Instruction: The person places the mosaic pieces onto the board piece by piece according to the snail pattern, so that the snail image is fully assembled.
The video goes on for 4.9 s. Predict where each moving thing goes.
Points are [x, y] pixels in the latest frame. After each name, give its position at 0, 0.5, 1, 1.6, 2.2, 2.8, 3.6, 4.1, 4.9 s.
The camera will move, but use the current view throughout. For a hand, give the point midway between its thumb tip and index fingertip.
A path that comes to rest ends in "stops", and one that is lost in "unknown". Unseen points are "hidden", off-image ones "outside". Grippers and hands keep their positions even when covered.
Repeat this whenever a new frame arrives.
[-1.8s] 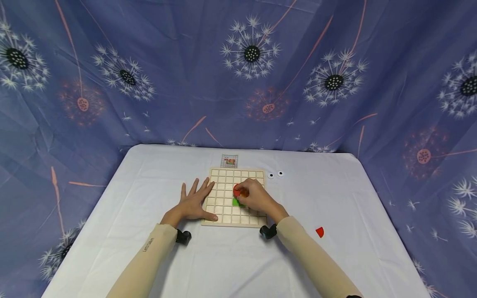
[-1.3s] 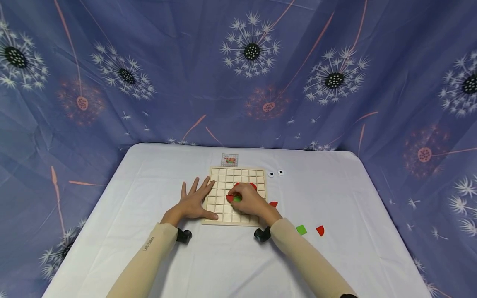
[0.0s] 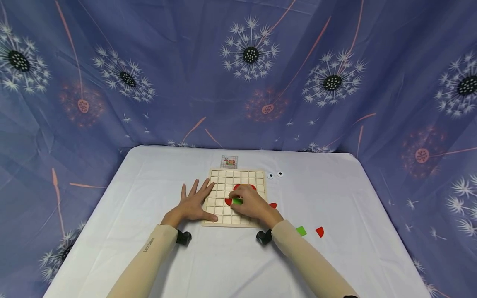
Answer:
green square tile: [301, 231] [301, 231] [301, 231] [301, 231] [301, 231] [297, 222] [294, 217] [286, 208] [255, 195]
right hand: [230, 203] [243, 201] [268, 204] [287, 218] [299, 230] [297, 225] [295, 221] [286, 212] [253, 198]

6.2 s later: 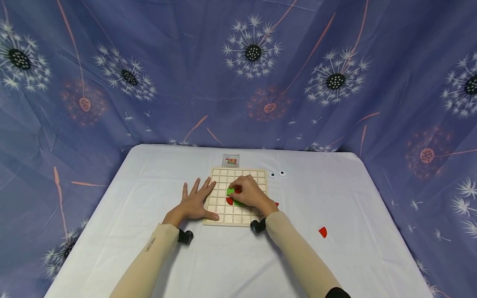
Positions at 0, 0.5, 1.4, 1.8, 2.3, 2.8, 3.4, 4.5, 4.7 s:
right hand: [228, 193] [227, 195] [226, 196] [226, 195] [227, 196] [244, 197] [278, 205] [276, 210] [275, 209]

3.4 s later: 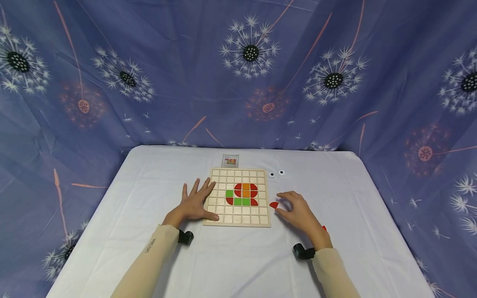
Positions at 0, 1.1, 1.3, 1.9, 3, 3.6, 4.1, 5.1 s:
red quarter-circle tile: [274, 204] [274, 207] [274, 207] [273, 203] [249, 188] [233, 185] [230, 186] [229, 187]
right hand: [277, 205] [276, 209] [275, 209] [273, 207] [247, 191] [231, 188] stops

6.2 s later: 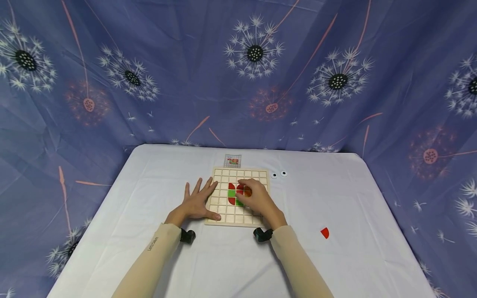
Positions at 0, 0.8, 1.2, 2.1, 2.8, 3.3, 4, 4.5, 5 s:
red quarter-circle tile: [325, 233] [325, 233] [325, 233] [325, 233] [314, 225] [313, 224] [292, 204] [277, 188] [274, 181]
right hand: [237, 189] [270, 206] [298, 220] [324, 235] [315, 227] [315, 228] [294, 207] [277, 190] [274, 183]

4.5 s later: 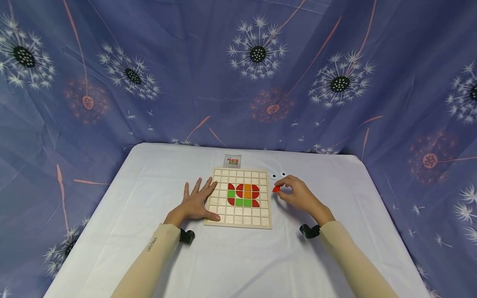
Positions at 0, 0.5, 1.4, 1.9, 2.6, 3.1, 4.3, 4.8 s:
red quarter-circle tile: [277, 190] [274, 182] [240, 180] [225, 185] stops
right hand: [277, 191] [274, 184] [238, 181] [223, 186] [221, 189] [222, 188] [264, 173] [283, 173]

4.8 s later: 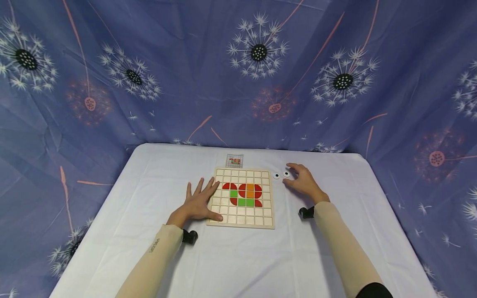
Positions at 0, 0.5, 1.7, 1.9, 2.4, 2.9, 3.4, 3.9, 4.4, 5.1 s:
white eye tile with black dot: [286, 173] [286, 173] [266, 171] [260, 172] [244, 175] [235, 178] stops
right hand: [286, 173] [288, 174] [266, 173] [259, 174] [242, 177] [233, 181] [233, 180] [243, 173] [273, 169] [276, 176]

